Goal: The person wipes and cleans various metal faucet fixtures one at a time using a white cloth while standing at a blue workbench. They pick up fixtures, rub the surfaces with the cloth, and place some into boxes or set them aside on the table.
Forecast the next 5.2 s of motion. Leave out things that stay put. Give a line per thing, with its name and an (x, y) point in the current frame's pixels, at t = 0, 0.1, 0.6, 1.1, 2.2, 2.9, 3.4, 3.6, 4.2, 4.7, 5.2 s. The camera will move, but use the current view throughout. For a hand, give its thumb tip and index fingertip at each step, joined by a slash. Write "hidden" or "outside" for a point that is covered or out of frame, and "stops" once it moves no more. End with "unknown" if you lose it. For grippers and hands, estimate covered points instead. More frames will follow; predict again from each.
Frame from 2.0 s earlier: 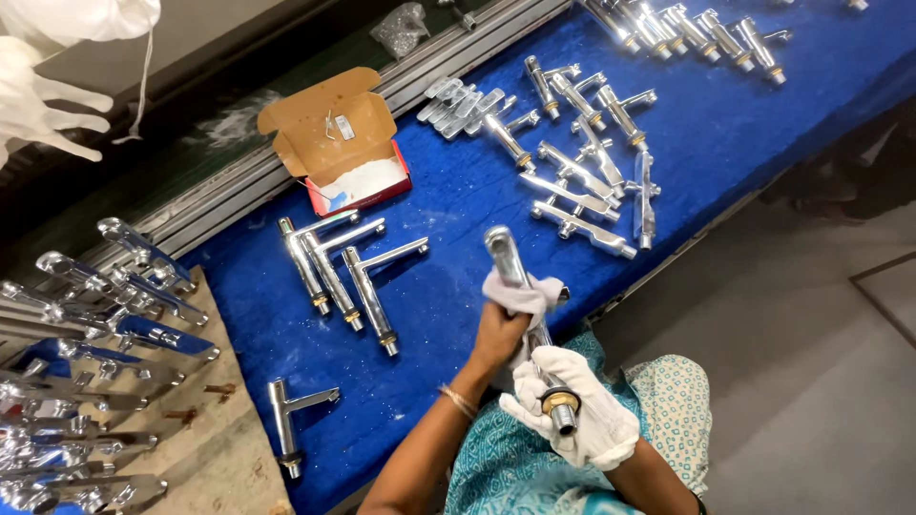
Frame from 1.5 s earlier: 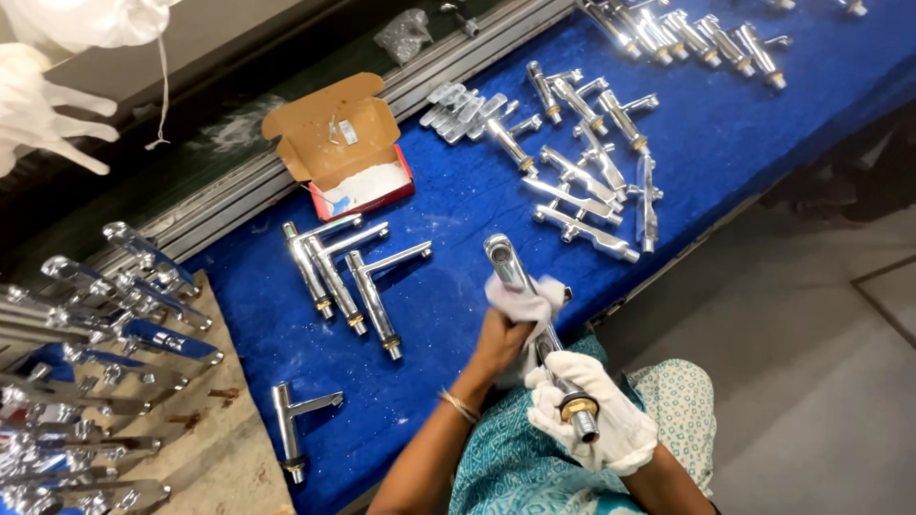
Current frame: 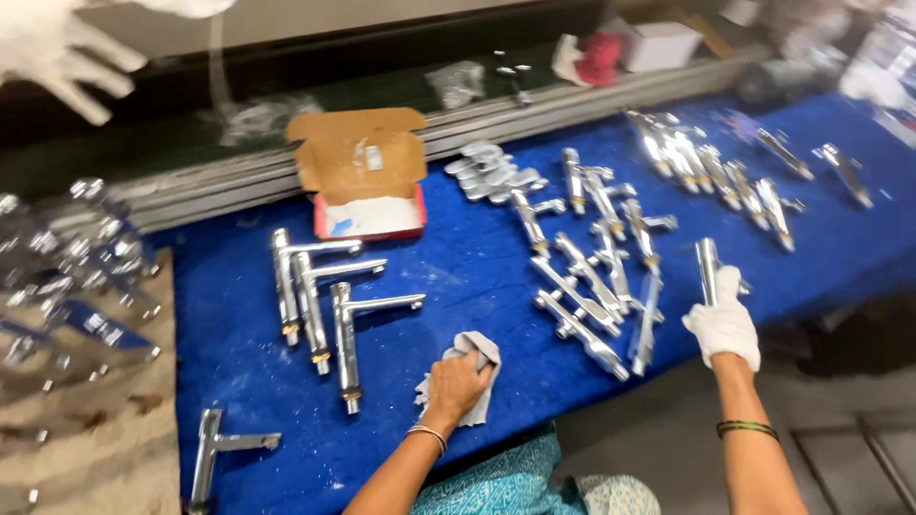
white wiping cloth: (472, 369) (473, 370) (470, 373) (384, 370) (318, 386) (490, 353) (483, 350) (487, 353) (493, 378) (481, 385) (482, 393)
tall chrome faucet: (710, 280) (705, 276) (664, 256) (696, 270) stops
short chrome faucet: (206, 458) (206, 458) (206, 458) (206, 458) (324, 378) (501, 369) (492, 358) (496, 348) (504, 391) (499, 392) (499, 383)
left hand: (495, 362)/(478, 358) (500, 365)/(486, 367) (486, 367)/(474, 370) (356, 359)/(371, 356) (325, 375)/(312, 341) (517, 357)/(492, 330) (504, 356)/(500, 346) (508, 354)/(506, 343) (499, 342)/(510, 358) (481, 352)/(490, 361) (489, 371)/(495, 365)
right hand: (692, 317)/(729, 286) (689, 312)/(709, 302) (620, 287)/(618, 270) (514, 403)/(523, 356) (535, 414)/(550, 367) (512, 402)/(516, 395) (513, 430)/(528, 403) (505, 413)/(523, 394) (503, 431)/(504, 433) (506, 425)/(508, 436) (514, 408)/(510, 422)

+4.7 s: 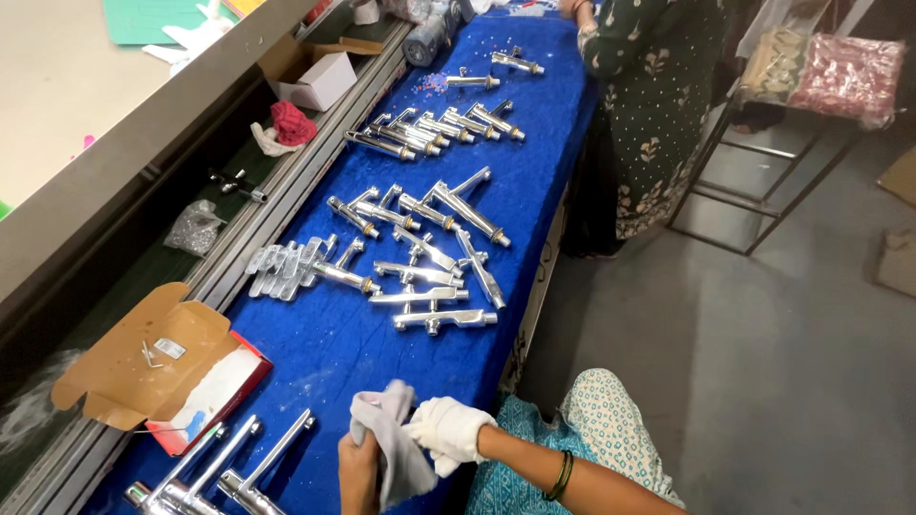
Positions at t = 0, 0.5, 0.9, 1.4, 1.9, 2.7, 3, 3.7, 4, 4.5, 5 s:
white wiping cloth: (391, 441) (393, 446) (390, 430) (410, 422) (370, 435) (393, 449) (459, 413) (442, 423) (436, 430) (461, 459) (466, 450)
short chrome faucet: (404, 432) (399, 426) (406, 422) (421, 406) (436, 440) (473, 416) (461, 405) (461, 429) (473, 375) (481, 415) (482, 394)
left hand: (366, 418)/(385, 416) (380, 426)/(386, 416) (380, 436)/(377, 412) (403, 422)/(398, 408) (380, 473)/(372, 448) (400, 439)/(405, 413) (459, 396)/(452, 380) (457, 393)/(459, 386) (465, 410)/(472, 404) (482, 420)/(486, 427) (479, 429)/(487, 444)
right hand: (413, 453)/(424, 459) (415, 434)/(425, 446) (447, 464)/(430, 444) (430, 424)/(429, 420) (445, 465)/(448, 450) (493, 442)/(508, 424) (479, 455)/(489, 438) (464, 465)/(466, 450) (483, 423)/(480, 418) (504, 432)/(487, 413) (499, 414)/(491, 389)

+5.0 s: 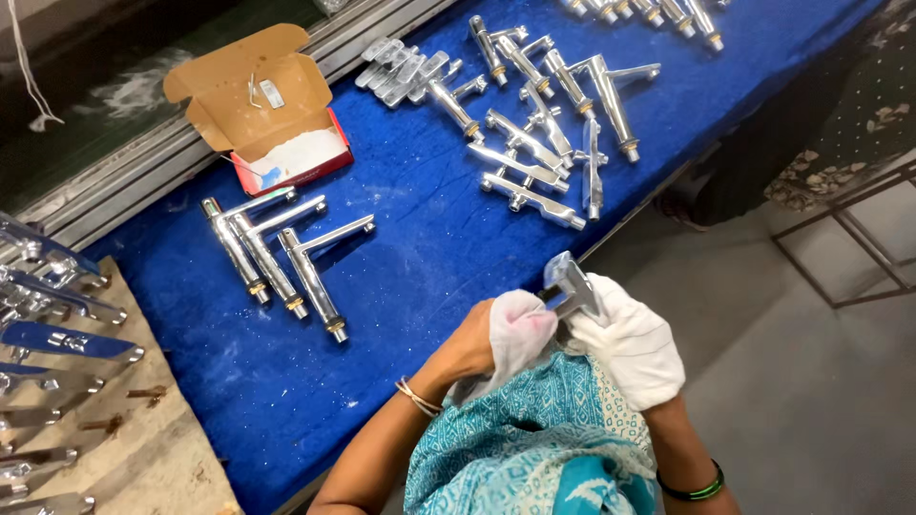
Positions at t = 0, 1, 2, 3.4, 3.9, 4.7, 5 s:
white wiping cloth: (515, 333) (485, 329) (452, 257) (457, 257) (461, 260) (433, 261) (446, 337)
short chrome faucet: (555, 295) (545, 285) (470, 266) (467, 282) (472, 275) (470, 280) (474, 288)
left hand: (539, 322)/(536, 338) (497, 308)/(496, 310) (477, 255)/(474, 264) (486, 260)/(474, 244) (480, 256)/(472, 246) (463, 264)/(449, 266) (463, 320)/(452, 321)
right hand: (572, 321)/(573, 295) (542, 307)/(547, 292) (482, 284)/(484, 249) (470, 294)/(470, 280) (474, 294)/(467, 275) (465, 300)/(463, 287) (466, 289)/(462, 274)

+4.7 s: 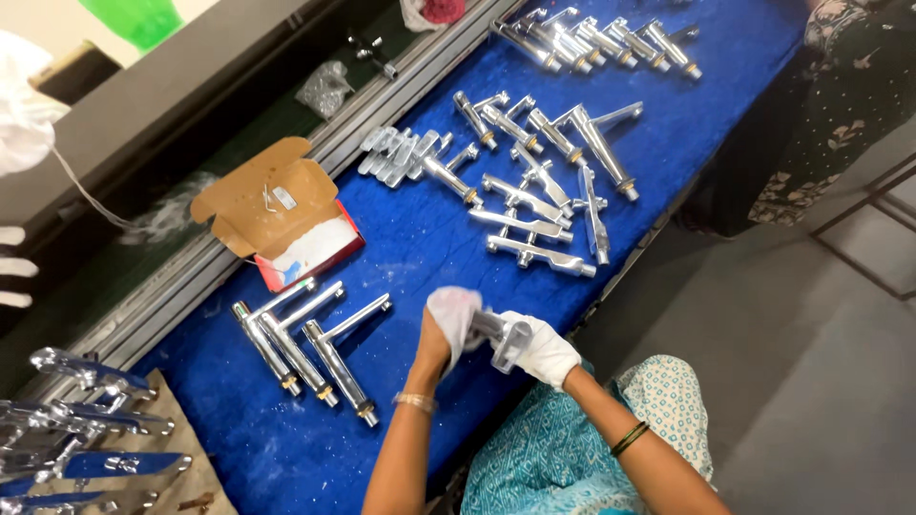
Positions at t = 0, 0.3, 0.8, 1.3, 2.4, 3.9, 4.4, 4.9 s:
white wiping cloth: (455, 315) (482, 385) (490, 368) (504, 375) (479, 333) (339, 346) (384, 319) (481, 295)
short chrome faucet: (492, 329) (497, 334) (507, 335) (521, 344) (653, 127) (634, 152) stops
tall chrome faucet: (341, 372) (341, 372) (341, 372) (341, 372) (341, 372) (351, 351) (392, 346) (493, 287)
left hand: (483, 313)/(472, 316) (495, 365)/(486, 367) (510, 342)/(514, 356) (528, 359)/(526, 371) (487, 314)/(483, 325) (358, 333)/(357, 331) (394, 312)/(394, 303) (500, 294)/(499, 277)
right hand: (494, 346)/(490, 333) (491, 336)/(485, 322) (523, 352)/(540, 338) (536, 364)/(555, 355) (649, 148)/(660, 121) (517, 367)/(509, 323) (518, 357)/(514, 314) (566, 295)/(556, 295)

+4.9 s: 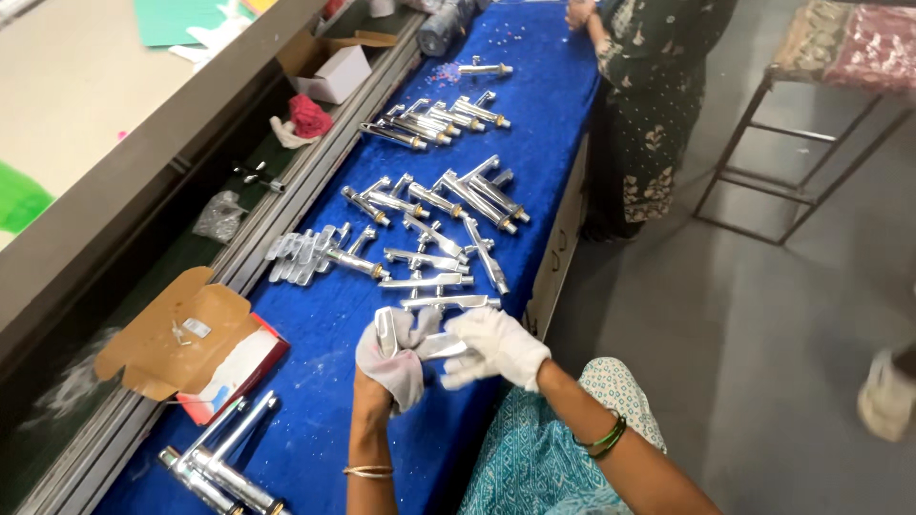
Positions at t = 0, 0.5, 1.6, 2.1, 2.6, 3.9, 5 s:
white wiping cloth: (392, 358) (390, 384) (390, 385) (409, 391) (409, 381) (438, 356) (383, 380)
tall chrome faucet: (401, 346) (385, 360) (391, 363) (417, 350) (437, 390) (416, 307) (421, 347)
left hand: (410, 350)/(403, 335) (394, 356)/(381, 342) (390, 351)/(380, 342) (414, 354)/(405, 339) (411, 354)/(404, 335) (457, 335)/(444, 319) (400, 364)/(401, 351)
right hand: (461, 329)/(456, 333) (435, 392)/(425, 378) (432, 380)/(433, 379) (455, 337)/(443, 343) (452, 399)/(471, 407) (407, 348)/(418, 335) (426, 362)/(414, 327)

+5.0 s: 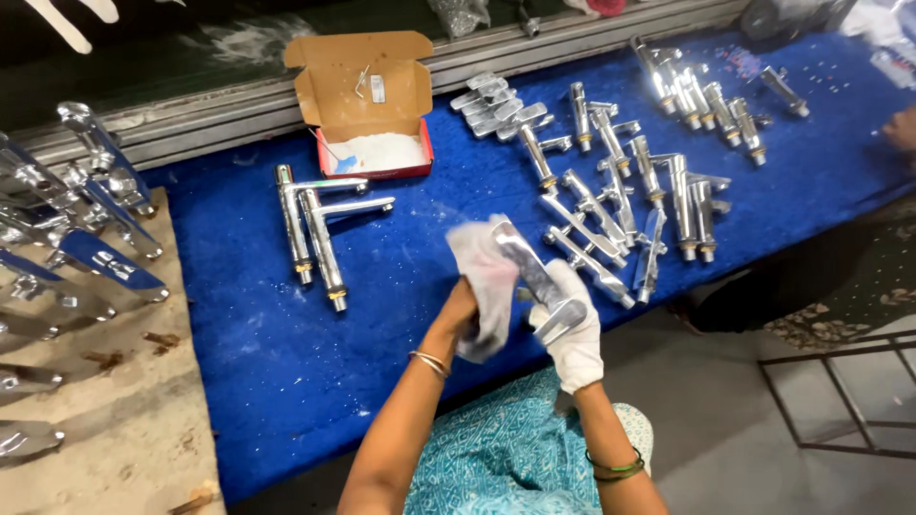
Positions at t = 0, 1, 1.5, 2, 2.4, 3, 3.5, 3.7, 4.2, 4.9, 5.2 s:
white wiping cloth: (484, 279) (527, 262) (531, 265) (523, 266) (526, 267) (529, 298) (535, 302) (531, 296) (501, 274) (441, 296) (465, 372)
tall chrome faucet: (544, 289) (533, 329) (536, 327) (528, 329) (538, 315) (543, 303) (538, 302) (532, 297) (530, 288) (498, 291) (502, 318)
left hand: (510, 282)/(517, 272) (536, 247)/(536, 237) (540, 246)/(543, 239) (530, 245)/(540, 240) (550, 267)/(556, 257) (534, 313)/(536, 286) (555, 310)/(565, 307) (555, 300)/(559, 294) (531, 295)/(537, 286) (461, 259)/(468, 266) (494, 339)/(497, 343)
right hand: (544, 307)/(554, 268) (521, 342)/(534, 303) (522, 340)/(532, 299) (520, 342)/(536, 301) (530, 336)/(539, 304) (526, 330)/(535, 306) (523, 327)/(532, 304) (526, 319)/(526, 290) (520, 321)/(532, 308) (512, 313)/(518, 294) (523, 318)/(524, 307)

